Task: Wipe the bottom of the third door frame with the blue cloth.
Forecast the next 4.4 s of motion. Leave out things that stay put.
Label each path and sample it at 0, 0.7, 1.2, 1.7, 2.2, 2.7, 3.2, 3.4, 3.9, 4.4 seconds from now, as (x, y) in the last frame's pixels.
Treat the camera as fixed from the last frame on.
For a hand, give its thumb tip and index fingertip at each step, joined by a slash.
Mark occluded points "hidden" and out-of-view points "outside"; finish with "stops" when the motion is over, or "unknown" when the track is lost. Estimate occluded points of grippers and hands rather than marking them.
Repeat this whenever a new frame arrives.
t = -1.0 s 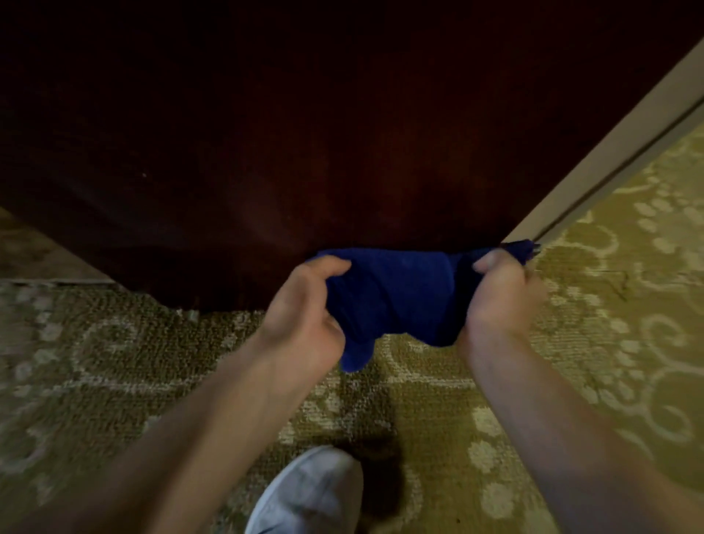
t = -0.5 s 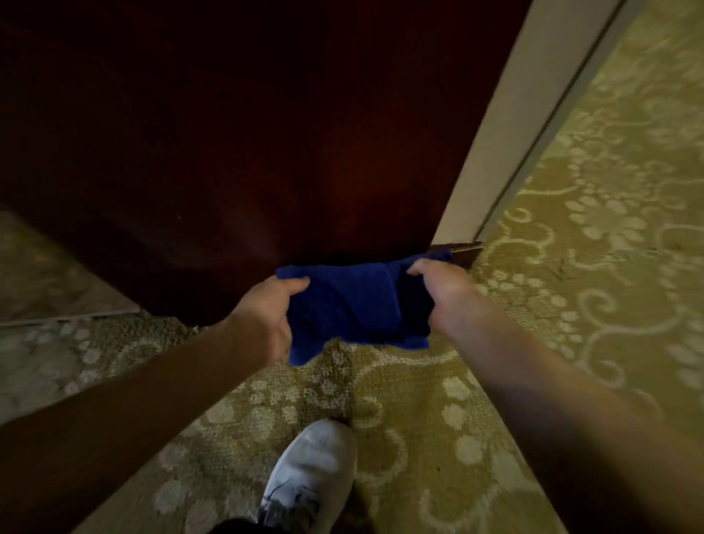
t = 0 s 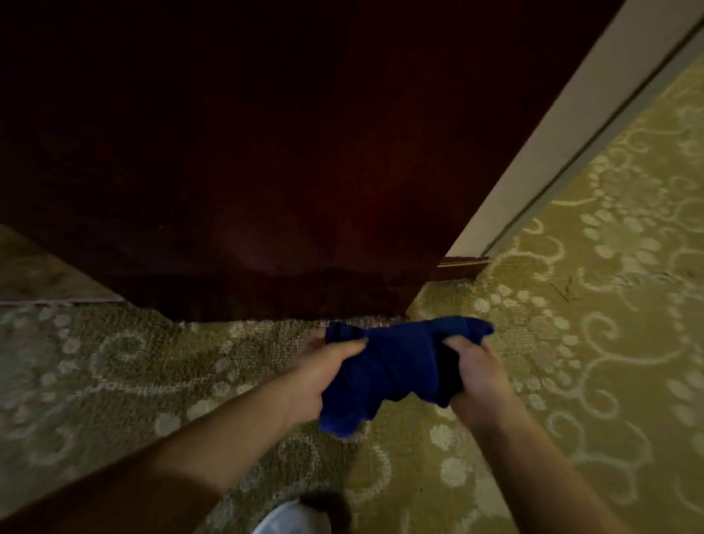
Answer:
blue cloth: (396, 363) (429, 330) (423, 337) (416, 327) (419, 324) (419, 323) (429, 318) (463, 306) (450, 312) (483, 305)
left hand: (369, 339)/(364, 333) (392, 332)/(382, 319) (395, 333)/(387, 322) (388, 322)/(382, 310) (398, 324)/(390, 315) (398, 314)/(388, 307) (404, 310)/(394, 302) (440, 301)/(435, 291) (425, 308)/(415, 303) (458, 303)/(450, 297)
right hand: (442, 339)/(438, 327) (459, 300)/(460, 297) (433, 291)/(439, 284) (428, 293)/(426, 296) (414, 275)/(428, 278) (415, 269)/(421, 276) (441, 268)/(441, 271) (479, 264)/(483, 269) (470, 265)/(478, 267) (507, 268)/(513, 269)

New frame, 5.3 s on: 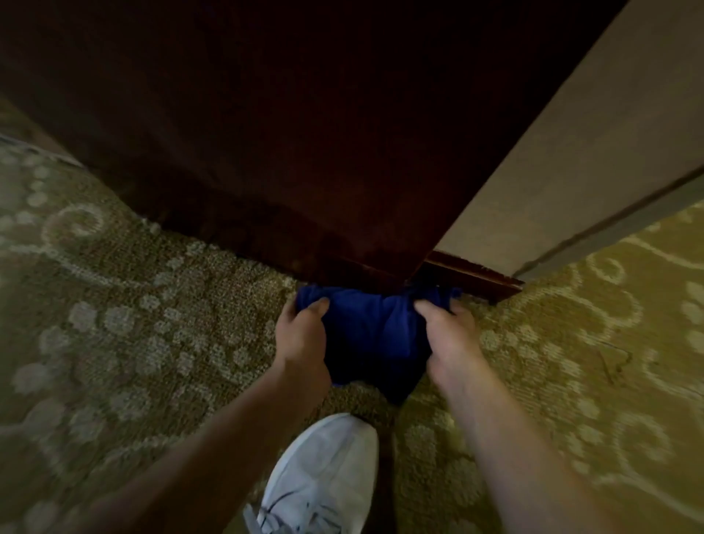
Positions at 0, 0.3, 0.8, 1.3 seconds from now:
blue cloth: (372, 335) (371, 295) (380, 323) (372, 366)
left hand: (331, 293)/(315, 278) (325, 251)/(326, 236) (334, 276)/(336, 265) (341, 316)/(330, 331)
right hand: (413, 296)/(415, 288) (431, 275)/(443, 246) (441, 286)/(447, 279) (420, 340)/(419, 342)

